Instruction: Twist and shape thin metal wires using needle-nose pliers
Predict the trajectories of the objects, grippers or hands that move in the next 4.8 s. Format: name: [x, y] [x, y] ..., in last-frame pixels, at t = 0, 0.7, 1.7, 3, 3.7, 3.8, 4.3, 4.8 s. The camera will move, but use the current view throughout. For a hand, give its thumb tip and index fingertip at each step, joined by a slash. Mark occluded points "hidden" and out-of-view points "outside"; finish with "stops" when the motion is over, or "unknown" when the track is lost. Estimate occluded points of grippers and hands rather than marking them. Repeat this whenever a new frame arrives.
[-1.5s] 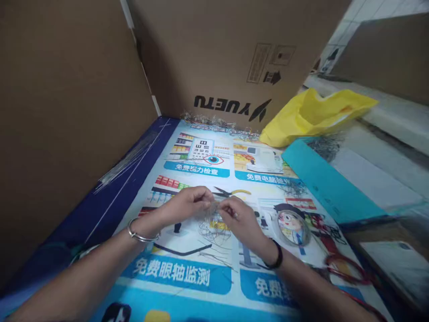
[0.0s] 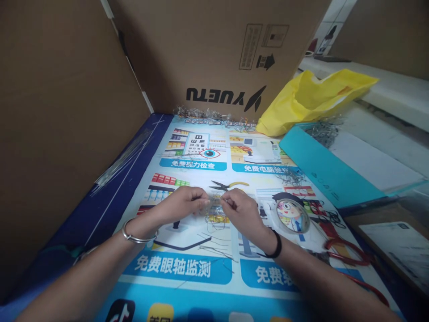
left hand: [209, 201]/[205, 210] [211, 211]/[209, 209] [208, 219]/[221, 207] [208, 211]/[213, 205] [207, 207]/[215, 200] [208, 204]/[214, 198] [210, 208]/[221, 201] [208, 203]/[215, 203]
right hand: [225, 201]/[224, 204] [226, 200]/[225, 202] [228, 200]/[226, 202] [222, 204]/[221, 204] [217, 211]/[218, 207] [218, 212]/[218, 207] [217, 210]/[217, 199] [221, 204]/[222, 198]

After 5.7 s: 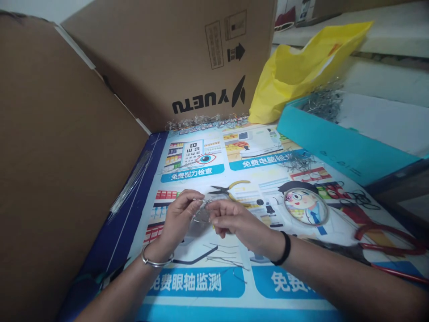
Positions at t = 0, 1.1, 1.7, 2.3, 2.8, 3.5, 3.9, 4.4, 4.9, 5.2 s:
small twisted silver wire frame: [202, 211] [193, 203] [172, 172] [159, 164] [163, 169] [157, 167] [164, 162] [158, 167] [164, 167] [173, 161]
left hand: [200, 201]/[203, 199] [186, 195]/[190, 193] [173, 155]/[178, 153] [157, 147]/[160, 148] [160, 153]/[164, 151] [146, 156]/[151, 154] [144, 163]/[148, 158] [148, 160]/[147, 157] [156, 156]/[155, 153] [159, 152]/[161, 147]
right hand: [214, 222]/[208, 210] [209, 222]/[202, 221] [188, 182]/[183, 178] [168, 183]/[162, 167] [174, 185]/[172, 175] [174, 184]/[175, 184] [200, 147]/[195, 160] [180, 165]/[175, 158] [178, 172]/[178, 166] [186, 160]/[186, 151]

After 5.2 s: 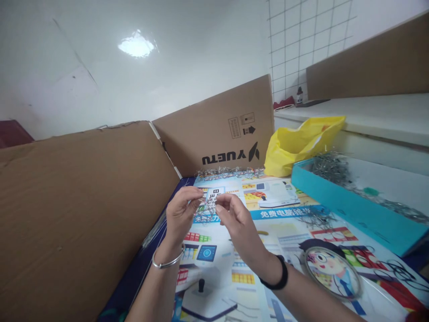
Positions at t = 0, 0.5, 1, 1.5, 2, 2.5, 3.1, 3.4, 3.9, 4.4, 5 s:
small twisted silver wire frame: [208, 207] [211, 208] [210, 209] [209, 209] [212, 214] [209, 221] [213, 233] [215, 236] [216, 244] [217, 248] [220, 249]
left hand: [201, 200]/[203, 198] [206, 199]/[209, 199] [203, 199]/[207, 197] [205, 199]/[207, 199] [208, 208]/[210, 203] [207, 214]/[210, 214] [210, 225]/[216, 220] [212, 228]/[217, 224] [211, 236]/[217, 232] [209, 236]/[217, 237] [216, 245]/[219, 243]
right hand: [217, 207]/[216, 201] [208, 225]/[217, 193] [217, 223]/[214, 193] [212, 222]/[213, 195] [214, 223]/[216, 213] [213, 233]/[215, 235] [218, 235]/[221, 237] [221, 239]/[224, 238] [221, 245]/[225, 241] [221, 251]/[228, 245] [224, 250]/[230, 245]

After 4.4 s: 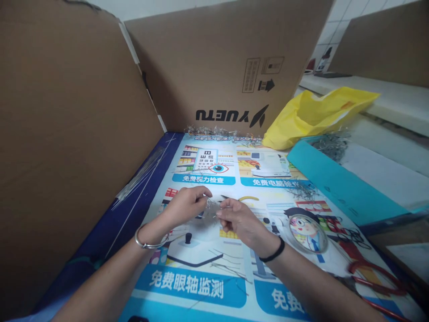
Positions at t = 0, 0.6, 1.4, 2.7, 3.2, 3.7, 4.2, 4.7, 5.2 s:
left hand: [204, 198]/[211, 199] [213, 207]/[215, 206] [209, 205]/[211, 200] stops
right hand: [217, 213]/[223, 207] [220, 212]/[225, 208] [220, 214]/[225, 206] [222, 211]/[224, 214] [222, 210]/[225, 209] [221, 214]/[216, 214] stops

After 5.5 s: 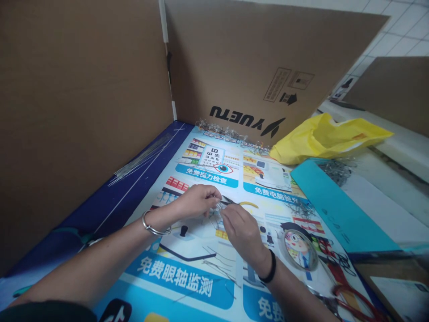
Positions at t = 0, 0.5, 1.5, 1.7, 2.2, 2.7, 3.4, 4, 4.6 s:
small twisted silver wire frame: [219, 209] [217, 211] [212, 216] [211, 216] [211, 215] [211, 210] [216, 202] [214, 204] [221, 200]
left hand: [217, 201]/[221, 204] [218, 202]/[221, 205] [219, 203]/[220, 207] [217, 201]/[218, 205] [218, 202]/[218, 206] [215, 198]/[217, 202] [219, 194]/[217, 195] [220, 194]/[218, 193] [222, 193]/[220, 192]
right hand: [226, 216]/[220, 214] [224, 218]/[218, 217] [221, 226]/[212, 223] [221, 225]/[214, 223] [222, 224]/[216, 222] [218, 224]/[217, 224] [225, 210]/[226, 223] [212, 224]/[212, 223] [219, 219]/[219, 218]

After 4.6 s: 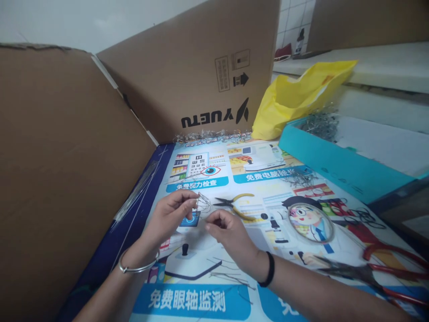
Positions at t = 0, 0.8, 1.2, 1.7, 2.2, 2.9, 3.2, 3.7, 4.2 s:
left hand: [196, 200]/[197, 198] [198, 201]/[198, 200] [196, 202]/[197, 202] [197, 206]/[198, 205] [198, 209]/[201, 208] [200, 217]/[214, 210] [198, 218]/[215, 213] [198, 218]/[213, 215] [197, 219]/[210, 219]
right hand: [207, 226]/[208, 225] [209, 219]/[208, 217] [213, 212]/[208, 218] [213, 212]/[215, 217] [214, 212]/[217, 216] [214, 216]/[215, 218] [214, 217]/[215, 219] [211, 218]/[211, 220] [212, 218]/[212, 221]

